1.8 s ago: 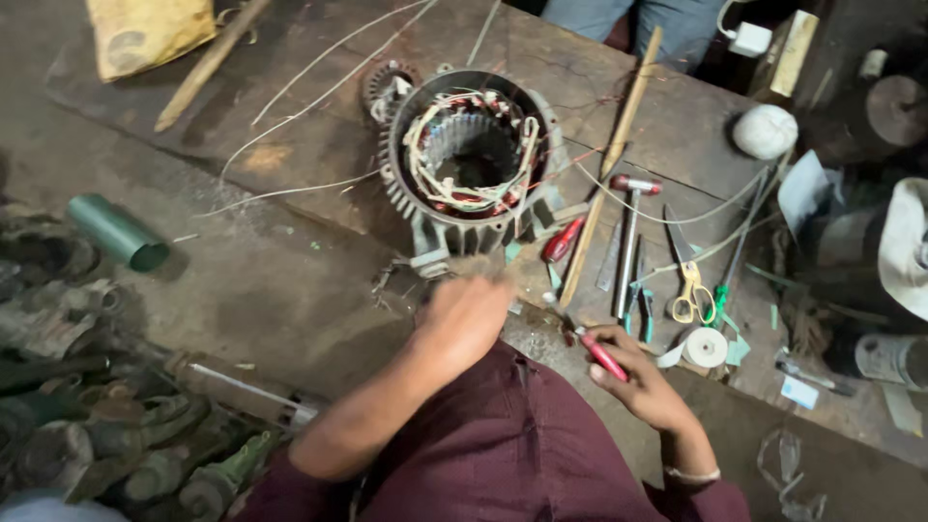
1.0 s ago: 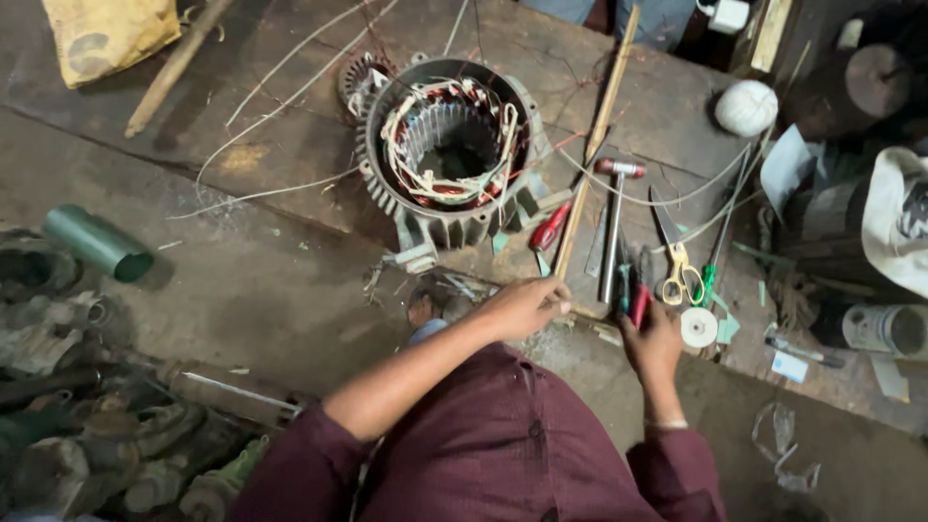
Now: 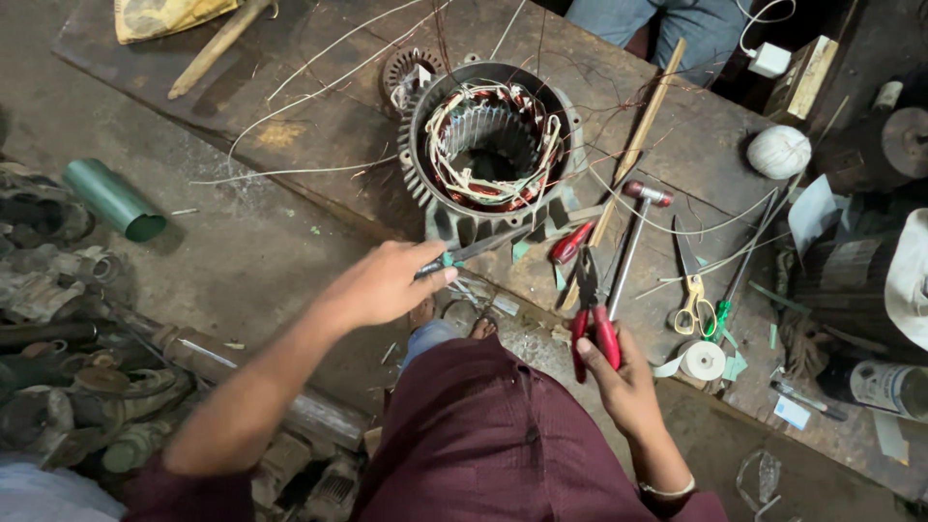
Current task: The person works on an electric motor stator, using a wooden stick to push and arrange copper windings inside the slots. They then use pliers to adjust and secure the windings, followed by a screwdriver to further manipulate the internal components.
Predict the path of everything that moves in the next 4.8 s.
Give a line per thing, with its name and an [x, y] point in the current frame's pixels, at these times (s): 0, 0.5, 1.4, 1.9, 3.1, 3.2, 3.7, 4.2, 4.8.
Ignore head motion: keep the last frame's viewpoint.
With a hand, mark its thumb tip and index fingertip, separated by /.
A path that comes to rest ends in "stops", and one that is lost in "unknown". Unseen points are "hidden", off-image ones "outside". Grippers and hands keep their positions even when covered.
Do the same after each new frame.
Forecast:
red-handled pliers: [592, 312] [575, 307] [550, 286] [555, 283] [555, 295] [554, 284] [553, 278] [577, 310] [682, 258]
teal-handled cutting tool: [452, 258] [448, 241] [474, 228] [475, 228] [473, 231] [476, 232] [478, 234] [552, 289] [652, 257]
left hand: [457, 272]/[450, 252] [442, 255]/[426, 246] [474, 240]/[452, 230] [477, 238]/[453, 227] [471, 247]/[448, 236] [469, 247]/[448, 235] [469, 250]/[447, 238] [551, 315]/[534, 300] [475, 231]/[407, 163]
right hand: [582, 343]/[586, 330] [570, 338]/[569, 333] [543, 315]/[562, 320] [543, 315]/[557, 308] [549, 322]/[560, 324] [546, 311]/[562, 312] [543, 308]/[557, 314] [588, 321]/[570, 307] [667, 280]/[694, 277]

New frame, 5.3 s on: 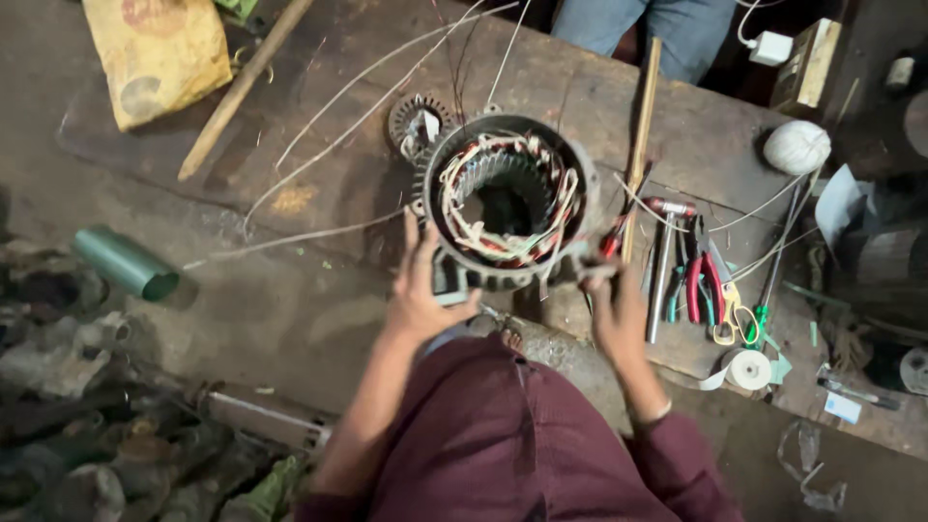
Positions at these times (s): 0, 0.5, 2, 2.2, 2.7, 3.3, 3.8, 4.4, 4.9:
left hand: [479, 289]/[431, 219] [484, 313]/[496, 265] [513, 254]/[509, 251] [514, 255]/[511, 250] [516, 255]/[512, 251] [500, 258]/[495, 251] [491, 252]/[492, 242] [515, 258]/[524, 248] [532, 259]/[527, 256]
right hand: [593, 273]/[599, 255] [527, 298]/[518, 269] [537, 252]/[541, 247] [537, 251]/[542, 248] [535, 255]/[538, 250] [529, 266]/[529, 260] [534, 265]/[538, 252] [549, 264]/[554, 253] [551, 263]/[555, 254]

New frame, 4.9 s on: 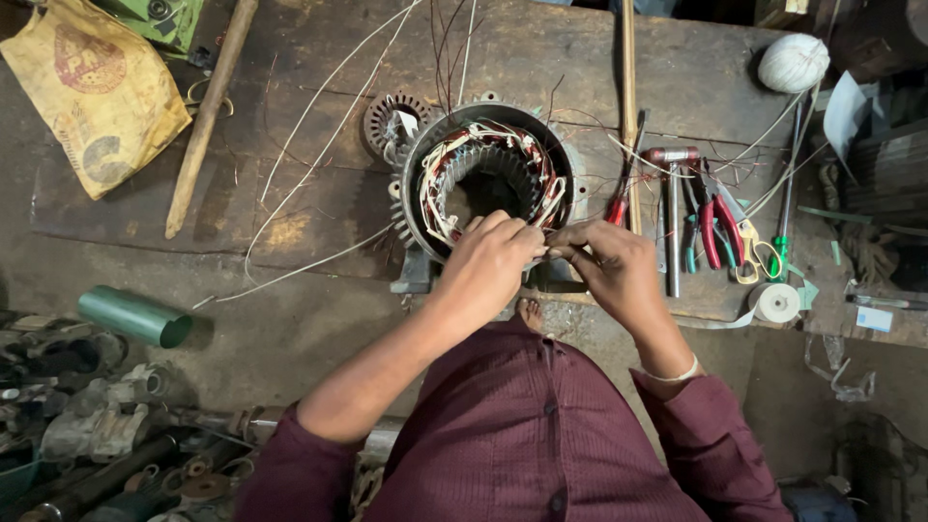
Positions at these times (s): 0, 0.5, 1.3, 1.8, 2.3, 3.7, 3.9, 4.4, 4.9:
electric motor stator with windings: [489, 183] [489, 183] [489, 183] [489, 183] [489, 183] [475, 179] stops
left hand: [536, 251]/[530, 249] [539, 246]/[536, 241] [480, 248]/[482, 234] [488, 241]/[486, 231] [479, 258]/[502, 236] [495, 265]/[516, 234] [496, 264]/[512, 240] [484, 267]/[498, 240] [490, 280]/[488, 238]
right hand: [557, 249]/[559, 239] [562, 243]/[570, 234] [552, 230]/[546, 205] [558, 230]/[553, 211] [570, 226]/[550, 218] [551, 205]/[539, 197] [539, 209]/[538, 204] [544, 204]/[532, 194] [583, 198]/[593, 173]

